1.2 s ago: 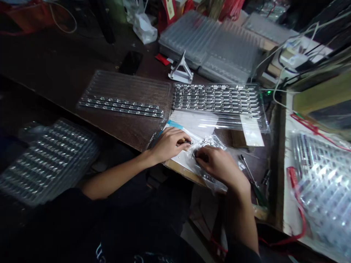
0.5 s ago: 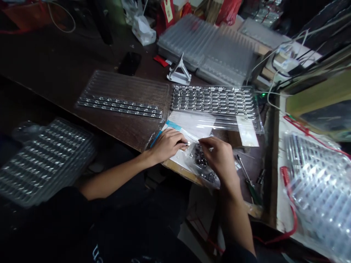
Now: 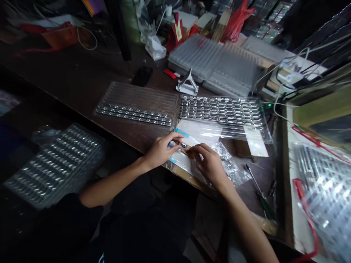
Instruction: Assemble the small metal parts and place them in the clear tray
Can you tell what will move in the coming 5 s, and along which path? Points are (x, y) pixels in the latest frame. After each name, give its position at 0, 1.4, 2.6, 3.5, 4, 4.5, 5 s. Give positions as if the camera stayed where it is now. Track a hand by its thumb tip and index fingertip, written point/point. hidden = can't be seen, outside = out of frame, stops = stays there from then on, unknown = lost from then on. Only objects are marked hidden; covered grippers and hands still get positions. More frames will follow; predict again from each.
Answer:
small chrome metal barrel: (182, 145) (161, 116) hidden hidden hidden hidden hidden
small chrome metal barrel: hidden hidden (191, 146) (181, 146) (195, 152) (193, 153) (187, 148)
left hand: (181, 146)/(184, 138) (161, 113)/(160, 114) (192, 144)/(192, 143) (181, 147)/(183, 145) (197, 154)/(197, 152) (195, 154)/(194, 152) (188, 150)/(188, 142)
right hand: (193, 153)/(188, 152) (211, 169)/(209, 167) (212, 158)/(204, 156) (190, 152)/(186, 152) (204, 164)/(202, 165) (209, 155)/(205, 155) (192, 152)/(189, 153)

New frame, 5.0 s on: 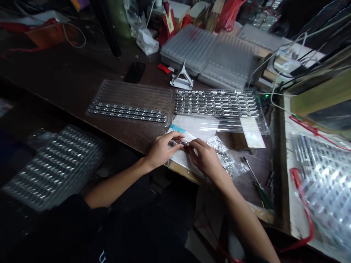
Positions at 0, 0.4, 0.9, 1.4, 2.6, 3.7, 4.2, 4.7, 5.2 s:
small chrome metal barrel: (183, 143) (164, 119) (158, 111) hidden hidden hidden hidden hidden hidden
small chrome metal barrel: hidden hidden hidden hidden (185, 145) (198, 147) (194, 150) (181, 142) (178, 143)
left hand: (183, 145)/(184, 137) (166, 114)/(168, 112) (161, 111)/(161, 112) (180, 111)/(179, 111) (185, 146)/(186, 146) (199, 153)/(199, 148) (194, 151)/(196, 147) (183, 143)/(184, 139) (179, 139)/(182, 138)
right hand: (188, 147)/(185, 148) (192, 147)/(184, 142) (203, 153)/(199, 152) (208, 159)/(201, 160) (194, 145)/(189, 145) (215, 140)/(209, 138) (210, 142)/(205, 141) (195, 145)/(190, 145) (188, 149)/(181, 147)

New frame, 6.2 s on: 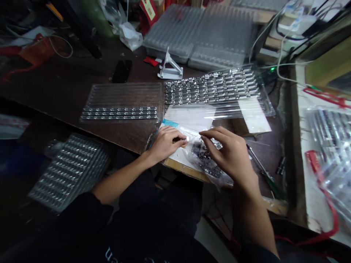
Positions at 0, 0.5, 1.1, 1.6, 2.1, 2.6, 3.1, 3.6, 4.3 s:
clear plastic bag of tiny metal parts: (207, 157) (207, 157) (210, 156) (216, 155) (212, 158) (210, 154) (210, 162) (201, 153) (201, 153)
small chrome metal barrel: (185, 139) (154, 111) (145, 101) (149, 106) stops
left hand: (188, 141)/(186, 140) (159, 105)/(160, 104) (147, 102)/(149, 101) (203, 156)/(207, 156) (207, 174)/(211, 174) (189, 125)/(193, 126) (178, 106)/(177, 104) (175, 105)/(175, 105) (178, 135)/(177, 133)
right hand: (204, 137)/(198, 135) (215, 152)/(211, 159) (220, 149)/(211, 148) (229, 161)/(225, 161) (225, 157)/(227, 149) (216, 157)/(215, 157) (223, 149)/(215, 147) (185, 137)/(180, 138) (210, 156)/(209, 153)

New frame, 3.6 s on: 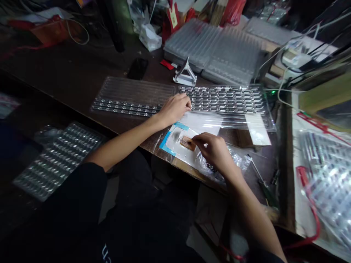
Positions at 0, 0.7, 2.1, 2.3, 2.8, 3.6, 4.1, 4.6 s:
small chrome metal barrel: hidden (188, 139) (183, 140) (187, 141) (194, 143) (194, 141) (193, 140) (182, 138)
left hand: (189, 109)/(188, 109) (189, 138)/(189, 136) (183, 142)/(185, 139) (186, 140)/(187, 139) (195, 143)/(194, 143) (193, 141)/(193, 137) (192, 141)/(193, 135) (184, 140)/(183, 133)
right hand: (196, 140)/(190, 141) (216, 161)/(214, 159) (190, 145)/(186, 144) (200, 150)/(198, 149) (202, 159)/(201, 160) (207, 162)/(203, 161) (210, 158)/(208, 160) (192, 145)/(187, 147)

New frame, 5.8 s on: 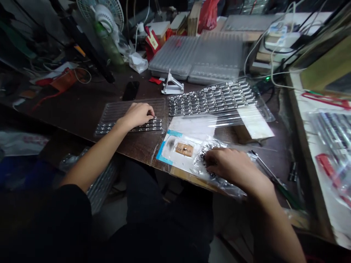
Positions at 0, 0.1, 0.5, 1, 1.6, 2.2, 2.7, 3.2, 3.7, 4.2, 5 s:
small chrome metal barrel: hidden hidden (185, 112) (182, 147) (178, 143) (190, 148) (189, 148) (185, 146) (156, 130) (160, 116) hidden
left hand: (155, 116)/(156, 116) (162, 115)/(163, 114) (187, 116)/(188, 114) (182, 147)/(183, 146) (179, 145)/(179, 145) (190, 151)/(188, 149) (189, 150)/(188, 149) (185, 147)/(183, 146) (157, 130)/(158, 127) (161, 116)/(162, 116) (196, 114)/(195, 113)
right hand: (212, 166)/(208, 164) (213, 164)/(209, 165) (211, 159)/(209, 163) (198, 148)/(190, 148) (188, 148)/(184, 149) (206, 162)/(204, 161) (213, 160)/(208, 163) (201, 147)/(197, 148) (187, 151)/(183, 151) (190, 148)/(183, 144) (211, 165)/(211, 167)

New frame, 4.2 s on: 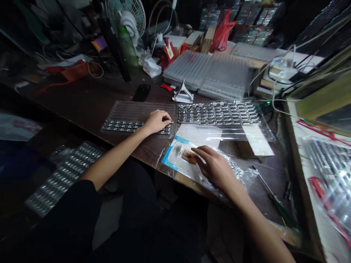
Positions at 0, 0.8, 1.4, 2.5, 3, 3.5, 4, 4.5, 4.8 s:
small chrome metal barrel: hidden (203, 121) (188, 155) (182, 153) (195, 156) (195, 156) (177, 148) (163, 120) (168, 121)
left hand: (170, 121)/(170, 122) (204, 125)/(204, 123) (188, 155)/(190, 154) (181, 155)/(183, 152) (196, 158)/(195, 156) (196, 158)/(195, 158) (178, 149)/(177, 138) (164, 120)/(165, 119) (170, 121)/(171, 121)
right hand: (197, 157)/(190, 151) (215, 175)/(214, 178) (213, 172)/(214, 176) (191, 159)/(186, 158) (216, 177)/(212, 179) (215, 161)/(211, 162) (191, 157)/(185, 146) (195, 159)/(184, 147) (195, 157)/(186, 151)

